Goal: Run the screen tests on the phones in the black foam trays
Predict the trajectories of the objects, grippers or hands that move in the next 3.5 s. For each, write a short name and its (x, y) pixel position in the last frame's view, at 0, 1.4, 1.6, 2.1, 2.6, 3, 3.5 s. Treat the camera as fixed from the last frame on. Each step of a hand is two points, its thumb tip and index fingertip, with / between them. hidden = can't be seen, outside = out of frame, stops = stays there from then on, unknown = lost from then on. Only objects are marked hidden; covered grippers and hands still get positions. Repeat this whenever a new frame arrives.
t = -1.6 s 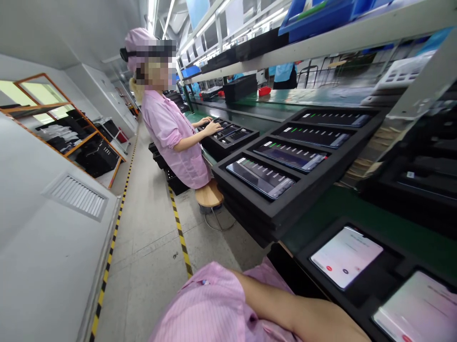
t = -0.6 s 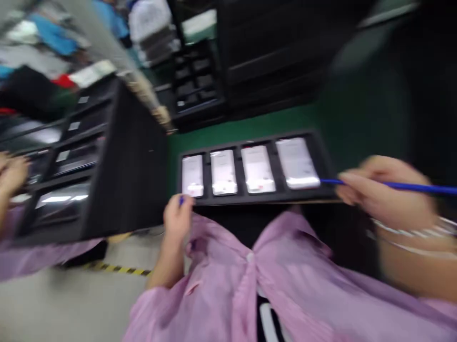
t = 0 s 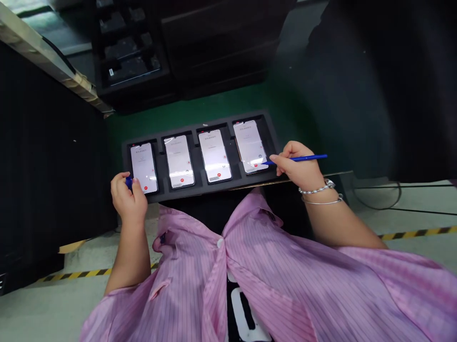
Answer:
blue stylus pen: (296, 159) (250, 174) (240, 178) (205, 180) (184, 183) (175, 186) (219, 223)
small blue pen cap: (129, 182) (139, 187) (140, 188) (142, 189) (149, 190) (145, 193) (161, 224)
left hand: (136, 181)/(135, 180) (138, 187)/(137, 188) (138, 188)/(138, 189) (139, 191)/(139, 190) (136, 198)/(137, 194) (123, 207)/(136, 198) (138, 244)/(144, 234)
right hand: (266, 157)/(286, 159) (230, 174)/(239, 176) (212, 175)/(224, 179) (184, 184)/(191, 185) (143, 197)/(156, 196) (146, 199)/(151, 199) (133, 247)/(159, 247)

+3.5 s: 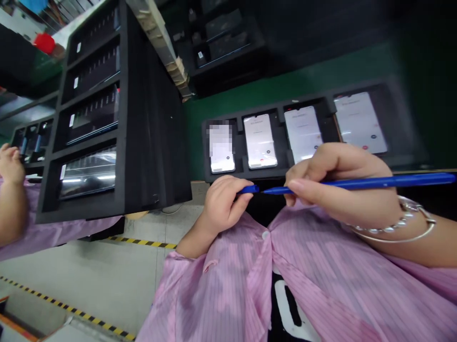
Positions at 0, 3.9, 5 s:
blue stylus pen: (361, 183) (273, 72) (273, 72)
small blue pen cap: (249, 189) (258, 73) (258, 73)
left hand: (251, 195)/(255, 188) (236, 163)/(223, 152) (266, 166)/(258, 154)
right hand: (284, 183)/(312, 189) (377, 136)/(392, 119) (326, 160)/(325, 148)

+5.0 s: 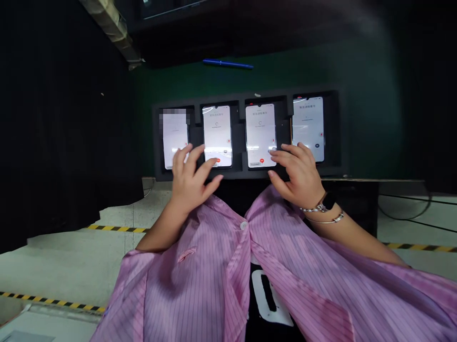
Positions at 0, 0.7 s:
left hand: (218, 175)/(212, 160) (198, 170)/(190, 155)
right hand: (271, 173)/(271, 162) (311, 163)/(314, 150)

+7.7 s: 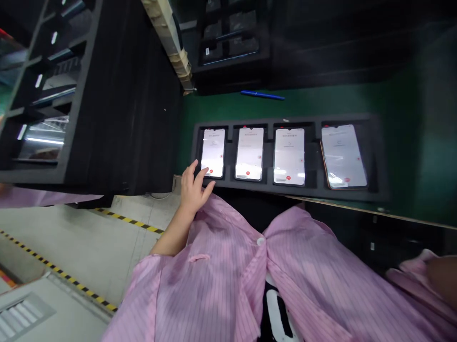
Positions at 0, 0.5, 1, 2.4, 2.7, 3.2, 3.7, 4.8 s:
left hand: (214, 181)/(207, 168) (245, 187)/(243, 171) (289, 197)/(292, 173) (218, 176)/(211, 158) (206, 176)/(200, 162) (231, 165)/(220, 143) (250, 195)/(235, 194) (251, 165)/(247, 140)

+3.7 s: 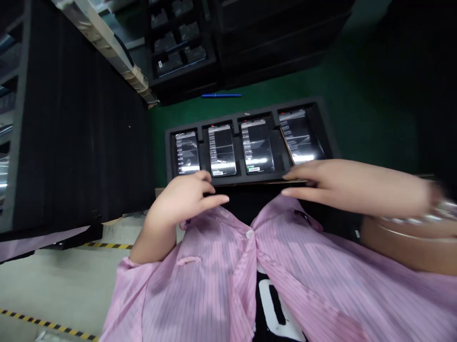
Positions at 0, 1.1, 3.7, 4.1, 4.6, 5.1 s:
left hand: (227, 195)/(216, 197) (225, 166)/(215, 144) (214, 168)/(218, 162) (227, 184)/(221, 166) (228, 175)/(213, 152) (191, 176)/(172, 162)
right hand: (280, 194)/(279, 180) (259, 162)/(265, 138) (239, 175)/(249, 153) (248, 180)/(253, 163) (258, 173)/(268, 146) (292, 164)/(302, 147)

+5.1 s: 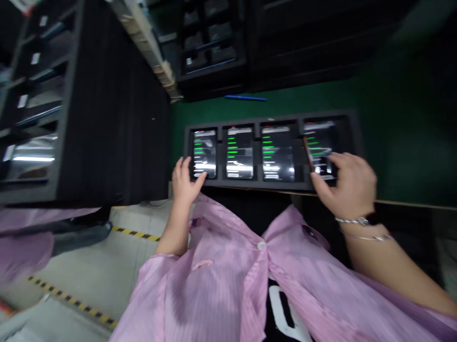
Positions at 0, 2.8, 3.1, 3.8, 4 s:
left hand: (204, 172)/(188, 156) (207, 183)/(206, 178) (205, 180)/(205, 174) (214, 163)/(208, 152) (212, 161)/(203, 146)

